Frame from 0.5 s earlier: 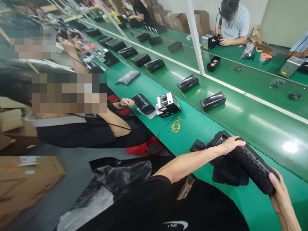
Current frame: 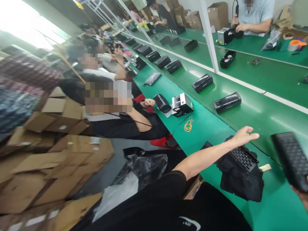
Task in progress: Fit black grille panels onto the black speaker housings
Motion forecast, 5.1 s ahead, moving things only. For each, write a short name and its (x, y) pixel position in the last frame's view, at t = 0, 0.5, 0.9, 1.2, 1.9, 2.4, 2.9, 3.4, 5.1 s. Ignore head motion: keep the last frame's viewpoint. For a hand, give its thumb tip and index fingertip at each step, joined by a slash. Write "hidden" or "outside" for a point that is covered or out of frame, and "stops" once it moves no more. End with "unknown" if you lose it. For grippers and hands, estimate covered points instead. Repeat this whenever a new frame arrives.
black speaker housing: (292, 160) (298, 158) (303, 156) (303, 156) hidden hidden hidden hidden hidden
black fabric sheet: hidden (243, 182) (245, 185) (248, 185) (234, 180) (237, 178) (240, 179) (232, 183) (244, 163)
left hand: (257, 135)/(253, 132) (230, 163)/(229, 165) (238, 178)/(242, 178) (241, 185)/(246, 180) (240, 174)/(238, 173) (243, 174)/(233, 171) (225, 157)/(216, 161) (236, 183)/(228, 180) (238, 146)/(237, 145)

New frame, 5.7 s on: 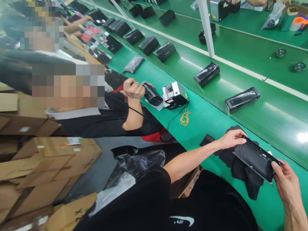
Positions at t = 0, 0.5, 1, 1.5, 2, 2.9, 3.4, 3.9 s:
black perforated grille panel: (255, 159) (260, 159) (263, 163) (265, 166) (263, 163) (262, 163) (261, 162) (263, 160)
black fabric sheet: (254, 160) (258, 161) (262, 165) (264, 167) (262, 164) (261, 164) (260, 163) (262, 162)
left hand: (249, 143)/(246, 139) (248, 148)/(249, 139) (248, 148)/(251, 141) (246, 158)/(254, 142) (249, 149)/(253, 142) (250, 147)/(252, 142) (249, 146)/(252, 141) (245, 142)/(249, 138)
right hand: (272, 162)/(273, 161) (279, 167)/(280, 167) (281, 170)/(283, 169) (281, 175)/(286, 173) (281, 172)/(284, 171) (280, 170)/(283, 171) (280, 169)/(283, 170) (286, 169)/(287, 167)

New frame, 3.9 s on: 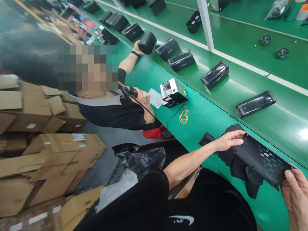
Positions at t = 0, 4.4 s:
left hand: (245, 142)/(249, 137) (281, 157)/(282, 116)

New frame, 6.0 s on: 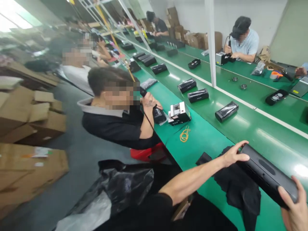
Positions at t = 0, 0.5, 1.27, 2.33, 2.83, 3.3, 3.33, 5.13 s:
black speaker housing: (267, 175) (273, 181) (264, 173) (286, 152) stops
black fabric sheet: hidden hidden hidden (248, 190) (249, 190) (250, 175) (250, 176) (285, 190)
left hand: (253, 154)/(253, 138) (255, 161)/(253, 140) (251, 159)/(250, 139) (245, 184)/(244, 185) (237, 178)/(239, 178) (243, 168)/(244, 164) (245, 171)/(246, 167) (299, 195)/(270, 184)
right hand: (279, 181)/(295, 170) (278, 179)/(289, 173) (280, 181)/(287, 173) unknown

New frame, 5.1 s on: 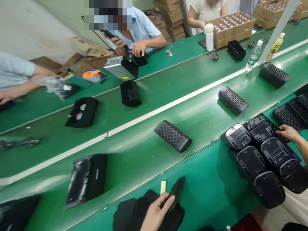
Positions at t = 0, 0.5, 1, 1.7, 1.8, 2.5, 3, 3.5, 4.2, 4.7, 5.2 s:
black fabric sheet: (172, 200) outside outside outside outside outside outside outside (164, 209) (163, 207) outside
black perforated grille panel: hidden hidden (156, 198) outside outside outside outside outside (155, 222) (156, 221) outside
black perforated grille panel: hidden hidden (143, 210) outside stops
left hand: (176, 195)/(167, 208) outside outside outside outside outside outside outside (147, 219)/(148, 216) (149, 210)/(152, 209) outside

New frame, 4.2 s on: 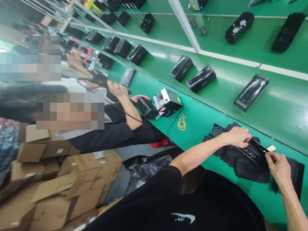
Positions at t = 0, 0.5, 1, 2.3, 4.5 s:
black fabric sheet: (257, 150) (256, 149) (273, 180) (260, 175) (265, 178)
black perforated grille panel: (253, 151) (252, 151) (273, 180) (260, 176) (265, 178)
left hand: (248, 143)/(247, 141) (250, 140)/(248, 139) (259, 158)/(259, 150) (245, 163)/(252, 151) (246, 172)/(253, 152)
right hand: (268, 154)/(267, 155) (269, 153)/(269, 154) (292, 174)/(298, 170) (284, 179)/(283, 166) (284, 184)/(295, 175)

